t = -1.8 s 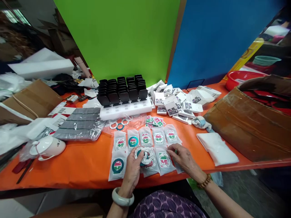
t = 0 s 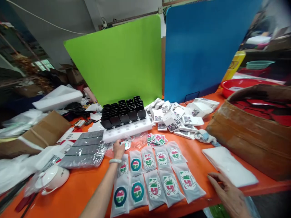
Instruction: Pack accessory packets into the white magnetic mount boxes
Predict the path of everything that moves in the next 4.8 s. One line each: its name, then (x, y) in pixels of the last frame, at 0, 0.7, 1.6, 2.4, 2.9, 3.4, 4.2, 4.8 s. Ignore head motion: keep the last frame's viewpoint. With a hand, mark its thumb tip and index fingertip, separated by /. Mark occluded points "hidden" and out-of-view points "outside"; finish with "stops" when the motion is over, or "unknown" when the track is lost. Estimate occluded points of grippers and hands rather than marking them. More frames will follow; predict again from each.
left hand: (124, 139)/(123, 138) (105, 177)/(107, 174) (147, 150)/(145, 145) (268, 112)/(266, 115) (265, 114)/(264, 117) (263, 112)/(262, 116) (264, 112)/(264, 116) (276, 108)/(276, 110)
right hand: (209, 176)/(208, 176) (211, 174)/(205, 172) (272, 163)/(259, 162) (287, 106)/outside (289, 100)/outside outside outside outside

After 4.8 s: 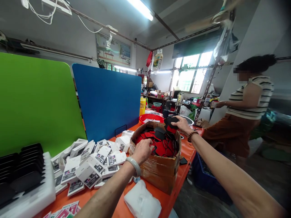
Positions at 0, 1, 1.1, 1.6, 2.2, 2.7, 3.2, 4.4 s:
stack of red adhesive pads: (171, 124) outside outside outside outside outside outside hidden
left hand: (153, 145)/(154, 146) outside outside outside outside outside outside unknown
right hand: (171, 123)/(170, 119) outside outside outside outside outside outside outside

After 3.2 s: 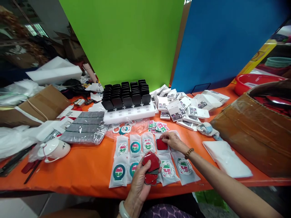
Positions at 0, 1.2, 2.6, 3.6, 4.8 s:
stack of red adhesive pads: (151, 168) (141, 175) (128, 178) (119, 191) (114, 208)
red adhesive pad: hidden hidden hidden (121, 182) (120, 176)
left hand: (153, 160)/(150, 155) (140, 167)/(137, 163) (127, 170)/(127, 165) (113, 177)/(117, 173) (110, 196)/(116, 189)
right hand: (164, 140)/(160, 141) (150, 143)/(147, 143) (128, 162)/(133, 160) (122, 193)/(119, 180) (123, 167)/(121, 172)

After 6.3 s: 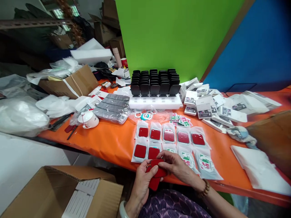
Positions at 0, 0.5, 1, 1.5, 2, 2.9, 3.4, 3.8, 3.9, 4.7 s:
stack of red adhesive pads: (156, 174) (158, 173) (185, 164) (193, 158) (192, 158) hidden hidden hidden hidden (192, 157)
red adhesive pad: hidden hidden hidden hidden hidden hidden hidden outside outside (214, 162)
left hand: (158, 165)/(156, 162) (158, 160)/(156, 160) (182, 158)/(177, 155) (185, 167)/(193, 159) (186, 162)/(189, 152) (276, 147)/(290, 145) outside outside outside (190, 151)/(193, 150)
right hand: (160, 160)/(160, 159) (174, 153)/(173, 152) (189, 162)/(188, 160) (196, 157)/(190, 153) (195, 157)/(191, 150) outside outside outside outside (210, 155)/(205, 155)

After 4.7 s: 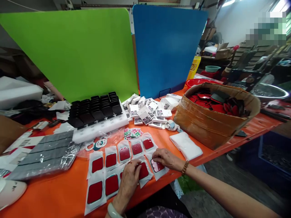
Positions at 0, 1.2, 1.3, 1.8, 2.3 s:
stack of red adhesive pads: (143, 170) (137, 173) (139, 176) (151, 170) hidden
red adhesive pad: (148, 144) (148, 144) (147, 146) (156, 144) hidden
red adhesive pad: (137, 148) (135, 150) (136, 150) (147, 146) hidden
red adhesive pad: (125, 154) (125, 154) (123, 156) (138, 150) hidden
red adhesive pad: (111, 160) (111, 160) (110, 163) (128, 156) (139, 152)
red adhesive pad: (97, 165) (97, 167) (98, 167) (118, 159) (130, 154)
red adhesive pad: (95, 192) (96, 196) (98, 195) (118, 187) hidden
red adhesive pad: (112, 185) (112, 185) (111, 188) (129, 181) (140, 173)
red adhesive pad: (125, 178) (125, 178) (125, 180) (142, 175) hidden
red adhesive pad: (157, 164) (157, 164) (157, 163) (169, 161) hidden
white accessory packet: (96, 163) (96, 164) (96, 164) (116, 155) (128, 151)
white accessory packet: (111, 158) (111, 158) (110, 161) (127, 154) (138, 149)
white accessory packet: (124, 152) (124, 152) (122, 155) (137, 148) hidden
white accessory packet: (136, 147) (135, 148) (135, 147) (146, 144) hidden
white accessory packet: (148, 142) (148, 142) (147, 144) (156, 142) hidden
white accessory packet: (95, 193) (96, 198) (98, 197) (119, 189) hidden
white accessory packet: (112, 185) (112, 185) (111, 188) (129, 181) (140, 171)
white accessory packet: (125, 177) (125, 177) (125, 182) (142, 177) hidden
white accessory packet: (144, 173) (139, 178) (141, 180) (152, 174) hidden
white accessory packet: (158, 166) (158, 166) (157, 164) (169, 162) hidden
left hand: (139, 165)/(143, 163) (99, 172)/(95, 162) (103, 172)/(100, 161) (124, 166)/(121, 154) (135, 162)/(132, 150)
right hand: (155, 160)/(153, 161) (133, 174)/(129, 158) (130, 172)/(126, 156) (142, 164)/(140, 151) unknown

